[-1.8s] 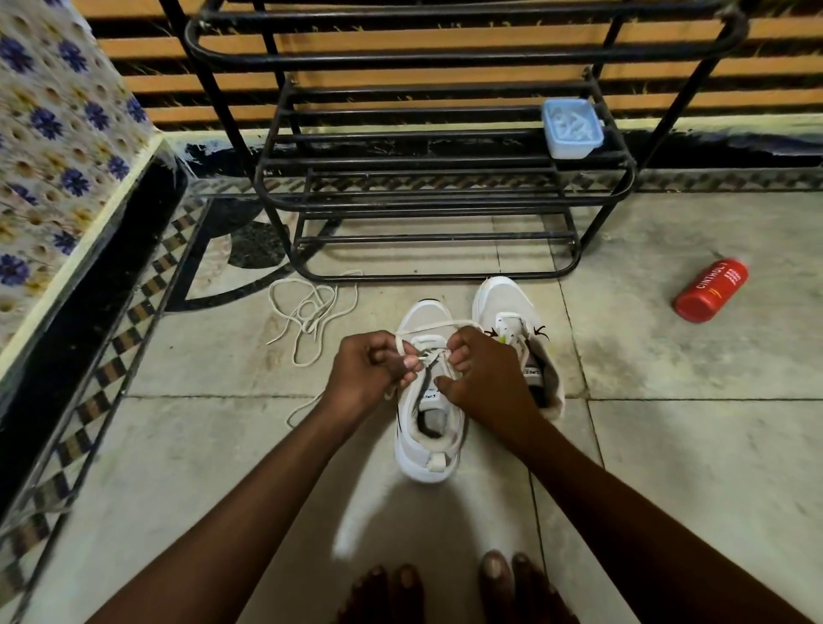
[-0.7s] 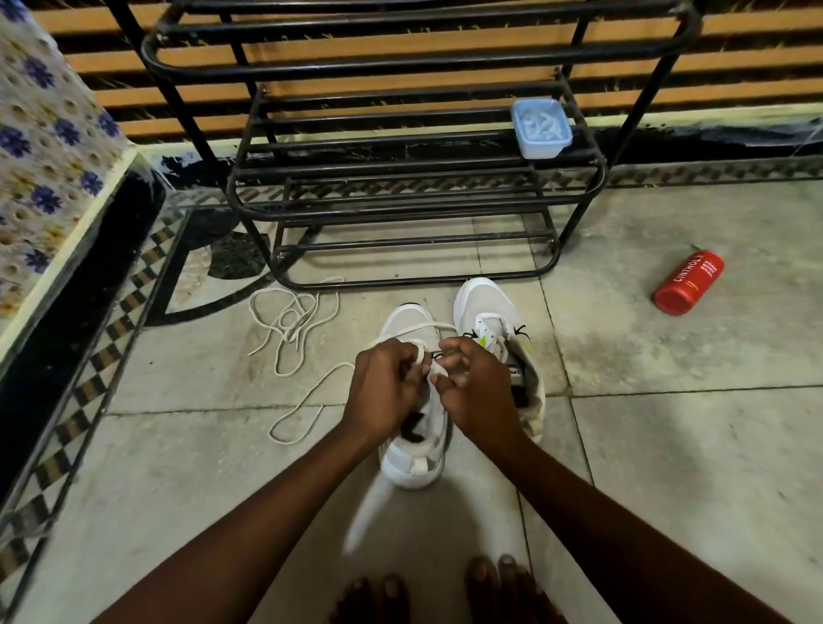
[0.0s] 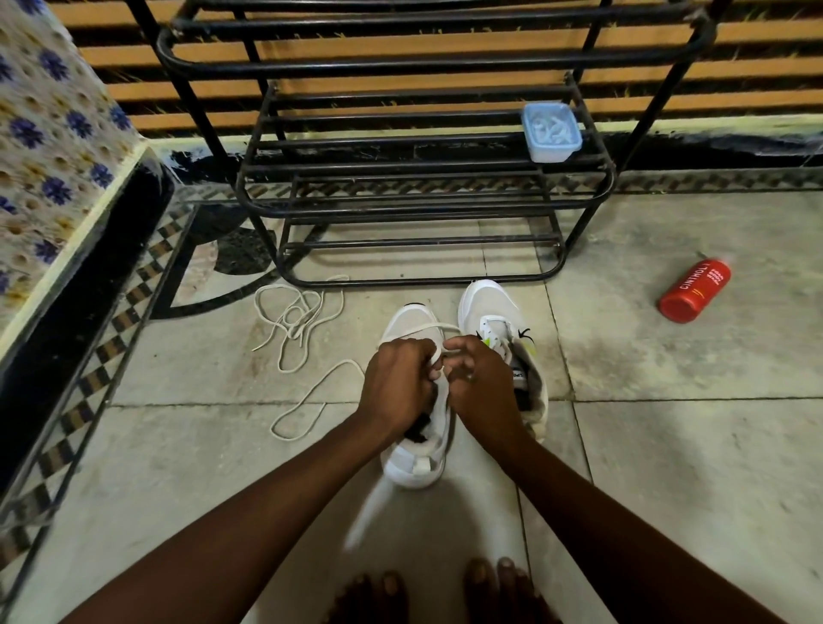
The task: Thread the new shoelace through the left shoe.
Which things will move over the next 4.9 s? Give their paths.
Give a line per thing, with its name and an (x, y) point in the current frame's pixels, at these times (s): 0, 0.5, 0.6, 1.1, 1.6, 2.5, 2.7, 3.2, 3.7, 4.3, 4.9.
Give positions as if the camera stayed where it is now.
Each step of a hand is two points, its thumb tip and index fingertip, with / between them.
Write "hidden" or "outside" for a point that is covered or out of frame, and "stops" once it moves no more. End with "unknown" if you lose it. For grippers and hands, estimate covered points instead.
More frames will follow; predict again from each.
white flat shoelace: (435, 350) (434, 349) (428, 350) (427, 351) (423, 355) (425, 355) (426, 349) (421, 356) (431, 366) (436, 359) (449, 327)
left hand: (417, 377)/(420, 379) (418, 375)/(428, 362) (416, 371)/(422, 365) (427, 371)/(427, 367) (438, 388)/(401, 356) (436, 392)/(398, 361) (433, 387)/(399, 368) (436, 389)/(401, 366) (435, 390)/(400, 371) (433, 391)/(402, 381) (453, 356)/(452, 325)
right hand: (458, 375)/(444, 349) (454, 374)/(442, 361) (452, 371)/(441, 360) (448, 368)/(442, 376) (454, 377)/(453, 368) (454, 372)/(464, 371) (447, 303)/(446, 316) (453, 359)/(462, 363) (474, 311)/(482, 323) (477, 323)/(490, 336) (456, 300)/(457, 303)

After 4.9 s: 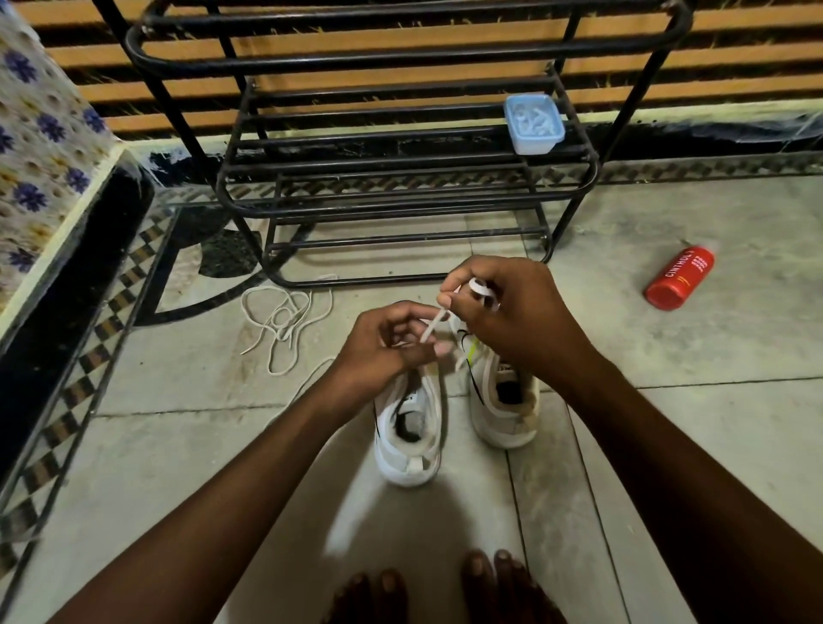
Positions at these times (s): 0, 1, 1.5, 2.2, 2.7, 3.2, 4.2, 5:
white flat shoelace: (437, 323) (395, 312) (433, 321) (414, 353) (406, 351) (409, 352) (404, 354) (411, 352)
left hand: (443, 352)/(440, 321) (352, 301)/(353, 300) (412, 321)/(411, 308) (393, 390)/(390, 389) (393, 388)/(385, 389) (393, 390)/(387, 386) (396, 391)/(397, 382) (400, 391)/(396, 386)
right hand: (443, 295)/(444, 299) (532, 339)/(523, 344) (490, 323)/(484, 338) (420, 369)/(434, 358) (406, 373)/(418, 365) (406, 371)/(421, 364) (400, 372)/(417, 365) (398, 375)/(421, 363)

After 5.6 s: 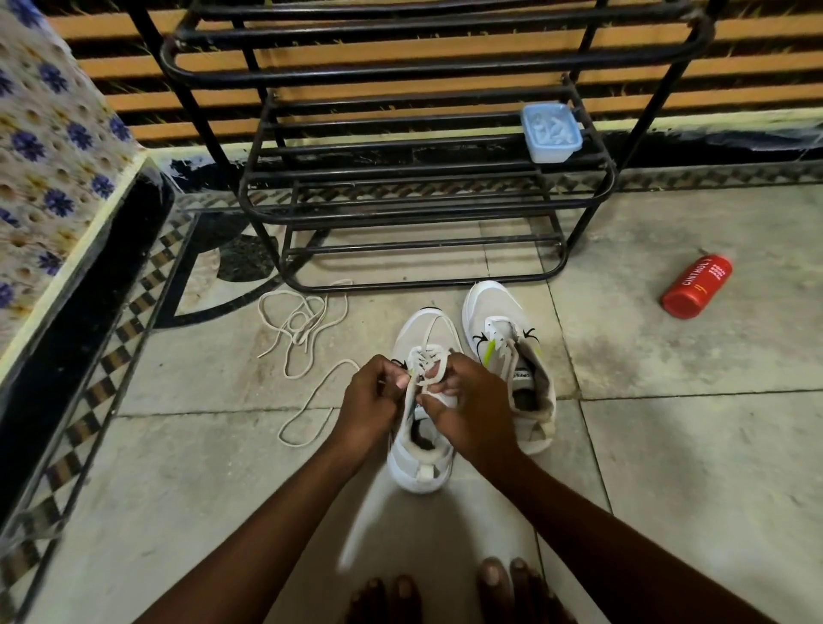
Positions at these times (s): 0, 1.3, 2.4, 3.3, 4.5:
white flat shoelace: (426, 364) (417, 366) (392, 361) (389, 368) (376, 328)
left hand: (399, 384)/(403, 386) (379, 348)/(382, 357) (366, 315)/(379, 334) (366, 312)/(359, 325) (355, 318)/(360, 311)
right hand: (422, 396)/(433, 381) (437, 404)/(446, 384) (442, 404)/(448, 386) (454, 423)/(450, 393) (382, 336)/(384, 338)

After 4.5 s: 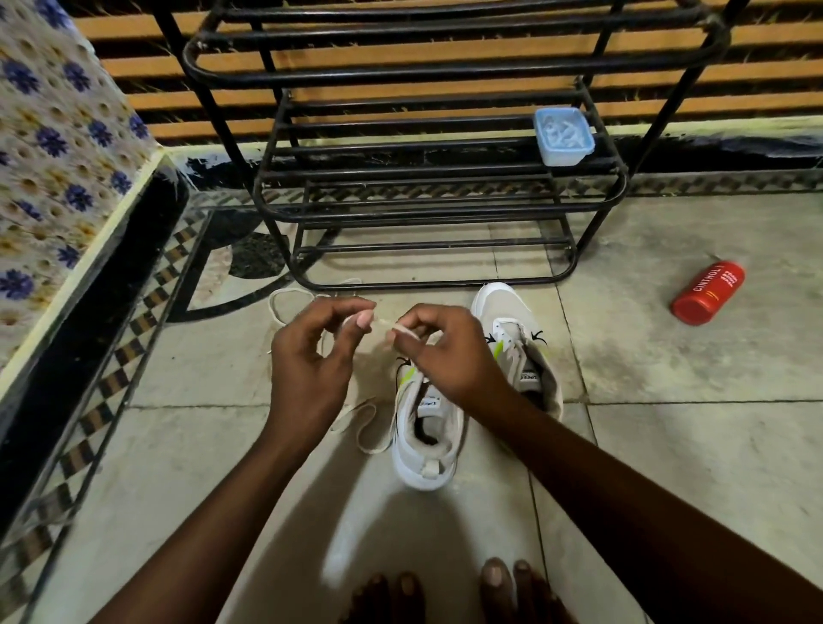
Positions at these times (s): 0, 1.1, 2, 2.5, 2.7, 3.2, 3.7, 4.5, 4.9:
white flat shoelace: (386, 325) (406, 358) (433, 359) (439, 360) (442, 360) (441, 361) (441, 360) stops
left hand: (365, 315)/(371, 309) (390, 367)/(385, 373) (437, 385)/(441, 376) (440, 380)/(435, 392) (443, 377)/(434, 391) (437, 377)/(422, 398) (438, 377)/(424, 390) (438, 380)/(435, 379) (428, 387)/(433, 389)
right hand: (392, 334)/(394, 336) (440, 378)/(451, 363) (461, 393)/(465, 375) (457, 395)/(461, 371) (455, 397)/(458, 370) (455, 401)/(453, 368) (454, 399)/(460, 356) (456, 398)/(461, 345) (460, 402)/(464, 345)

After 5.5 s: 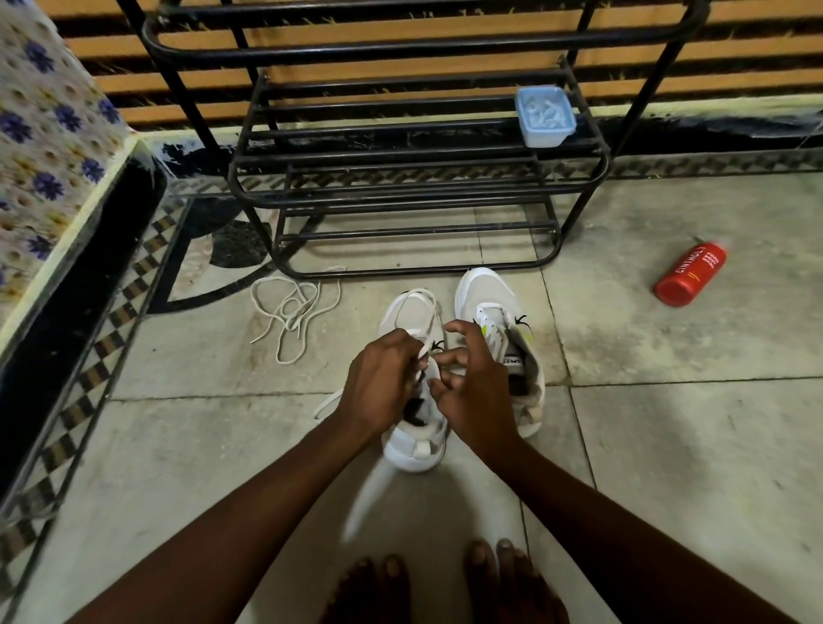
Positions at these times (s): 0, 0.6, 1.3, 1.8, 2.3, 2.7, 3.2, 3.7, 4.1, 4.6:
white flat shoelace: (423, 341) (413, 343) (419, 350) (418, 348) (428, 357) (426, 351) (428, 357) (419, 352) (413, 350) (412, 342)
left hand: (412, 367)/(414, 372) (423, 369)/(415, 367) (420, 386)/(401, 367) (419, 383)/(404, 367) (421, 383)/(402, 367) (422, 382)/(401, 369) (424, 384)/(402, 368) (415, 371)/(393, 383) (383, 337)/(373, 362) (395, 319)/(388, 347)
right hand: (436, 385)/(444, 330) (446, 357)/(430, 360) (467, 344)/(456, 349) (460, 371)/(457, 372) (462, 333)/(456, 341) (471, 300)/(462, 313) (464, 362)/(478, 371) (453, 346)/(450, 350) (437, 349)/(435, 354) (442, 318)/(440, 325)

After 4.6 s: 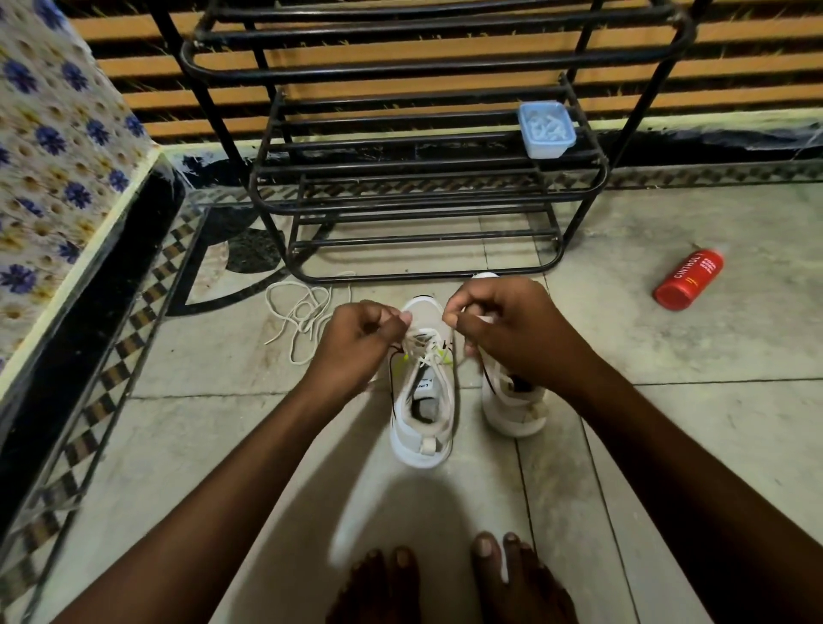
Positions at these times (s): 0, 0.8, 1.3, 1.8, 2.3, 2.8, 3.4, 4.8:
white flat shoelace: (423, 338) (443, 275) (458, 236) (439, 202) (434, 201) (430, 204) (429, 202) (431, 209)
left hand: (407, 317)/(401, 344) (382, 186)/(420, 170) (387, 47)/(402, 5) outside outside outside outside outside
right hand: (452, 315)/(450, 322) (525, 177)/(495, 130) outside/(478, 67) outside outside outside outside outside

